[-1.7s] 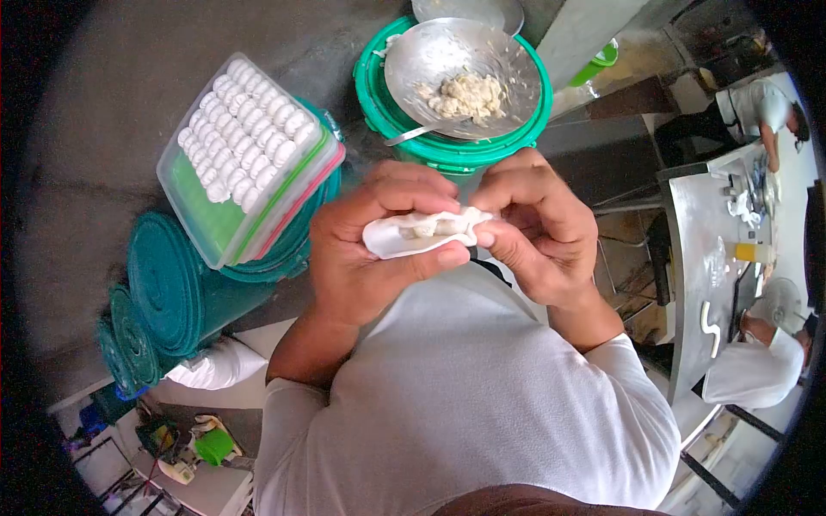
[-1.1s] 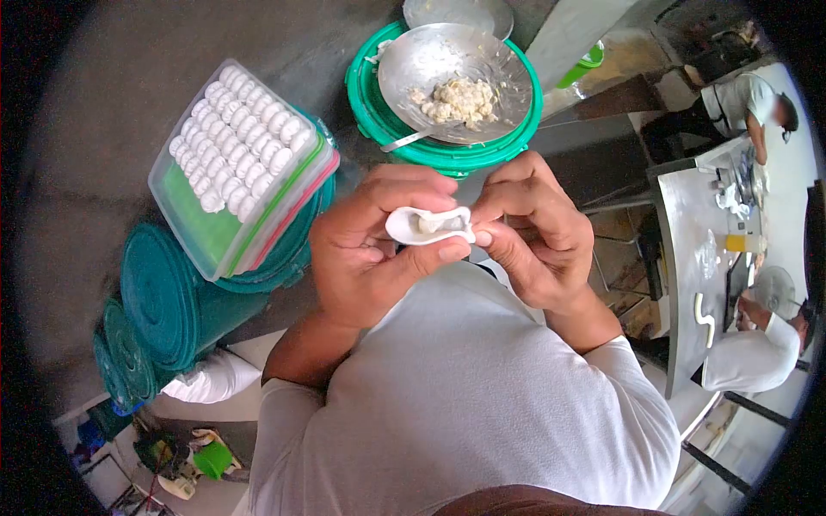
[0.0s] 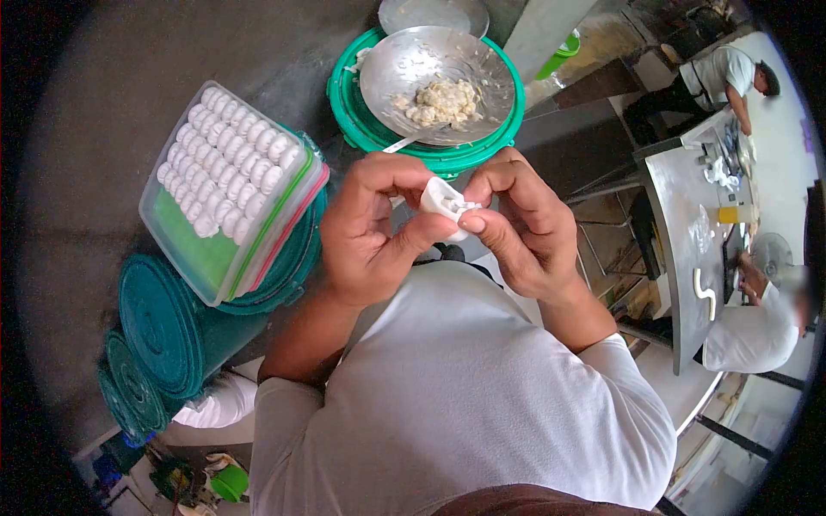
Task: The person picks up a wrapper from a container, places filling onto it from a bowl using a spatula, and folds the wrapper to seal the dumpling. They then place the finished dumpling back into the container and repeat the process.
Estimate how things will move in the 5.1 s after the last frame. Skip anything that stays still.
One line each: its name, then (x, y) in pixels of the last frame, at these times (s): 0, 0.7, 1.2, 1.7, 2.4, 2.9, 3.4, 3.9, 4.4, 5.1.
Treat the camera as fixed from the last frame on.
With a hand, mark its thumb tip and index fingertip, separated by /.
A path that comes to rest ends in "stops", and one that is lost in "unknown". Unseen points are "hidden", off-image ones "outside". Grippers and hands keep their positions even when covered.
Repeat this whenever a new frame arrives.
white dumpling: (447, 206) (465, 201) (436, 202) (380, 172) (232, 232) (165, 278) (206, 241) (210, 232) stops
left hand: (446, 216)/(433, 180) (454, 186)/(452, 170) (408, 165)/(443, 163) (379, 183)/(378, 141) (232, 240)/(216, 216) (164, 282)/(152, 270) (205, 248)/(194, 232) (216, 240)/(187, 229) (194, 232)/(176, 225) (174, 205)/(166, 176)
right hand: (462, 218)/(474, 199) (474, 196)/(485, 174) (459, 207)/(459, 184) (387, 159)/(404, 166) (221, 213)/(248, 212) (206, 226)/(161, 204) (211, 211)/(183, 178) (214, 206)/(190, 172) (201, 183)/(205, 143) (349, 174)/(339, 163)

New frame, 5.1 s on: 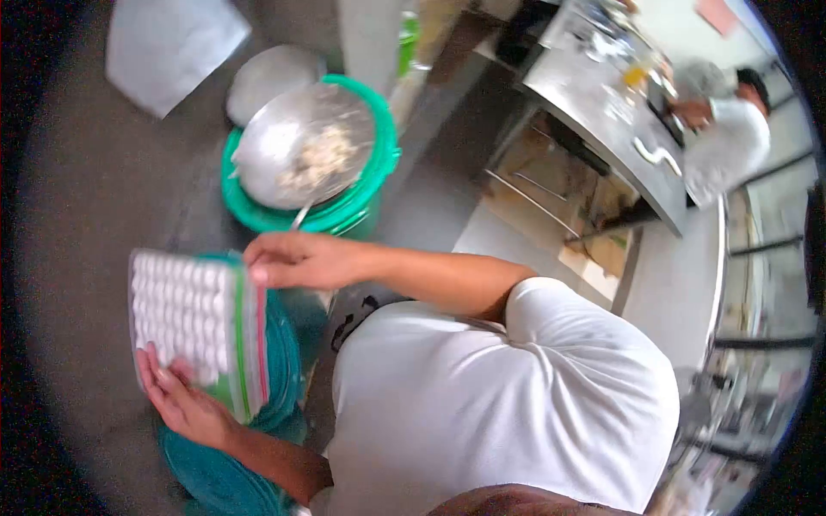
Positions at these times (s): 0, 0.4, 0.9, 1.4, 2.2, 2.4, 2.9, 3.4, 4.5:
left hand: (158, 366)/(141, 348) (331, 249)/(343, 212) (390, 211)/(399, 189) (415, 159)/(416, 165) (154, 398)/(164, 371) (154, 385)/(161, 353) (130, 397)/(153, 380) (121, 412)/(131, 392) (421, 229)/(422, 216)
right hand: (255, 275)/(251, 268) (333, 219)/(291, 234) (366, 218)/(349, 240) (386, 156)/(328, 199) (366, 184)/(355, 201) (348, 207)/(341, 220) (323, 243)/(319, 250) (339, 248)/(334, 254) (460, 176)/(449, 186)

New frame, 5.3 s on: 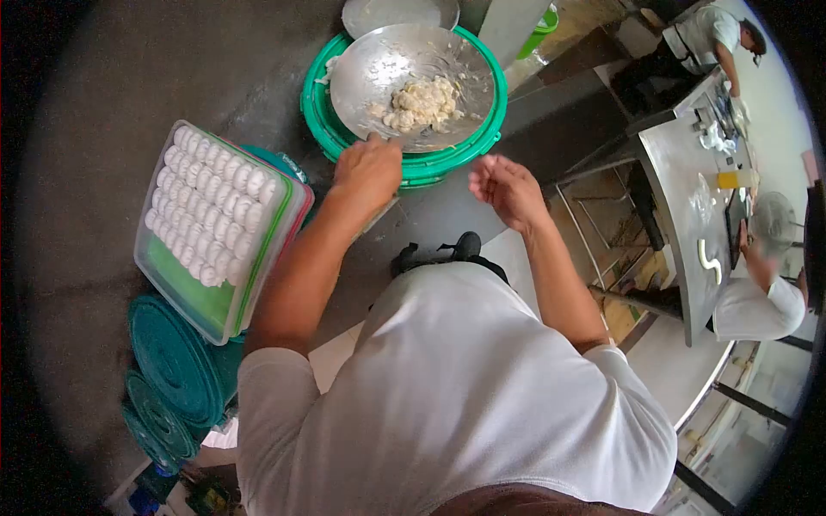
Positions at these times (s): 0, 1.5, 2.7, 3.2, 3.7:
metal spatula: (403, 135) (395, 98) (421, 97) (379, 137) (379, 137)
left hand: (381, 153)/(387, 142) (363, 92)/(372, 91) (378, 98)/(384, 98) (346, 110)/(334, 92) (333, 144)/(322, 135)
right hand: (489, 154)/(479, 162) (473, 124)/(476, 136) (481, 131)/(481, 147) (475, 124)/(472, 129) (489, 116)/(485, 120)

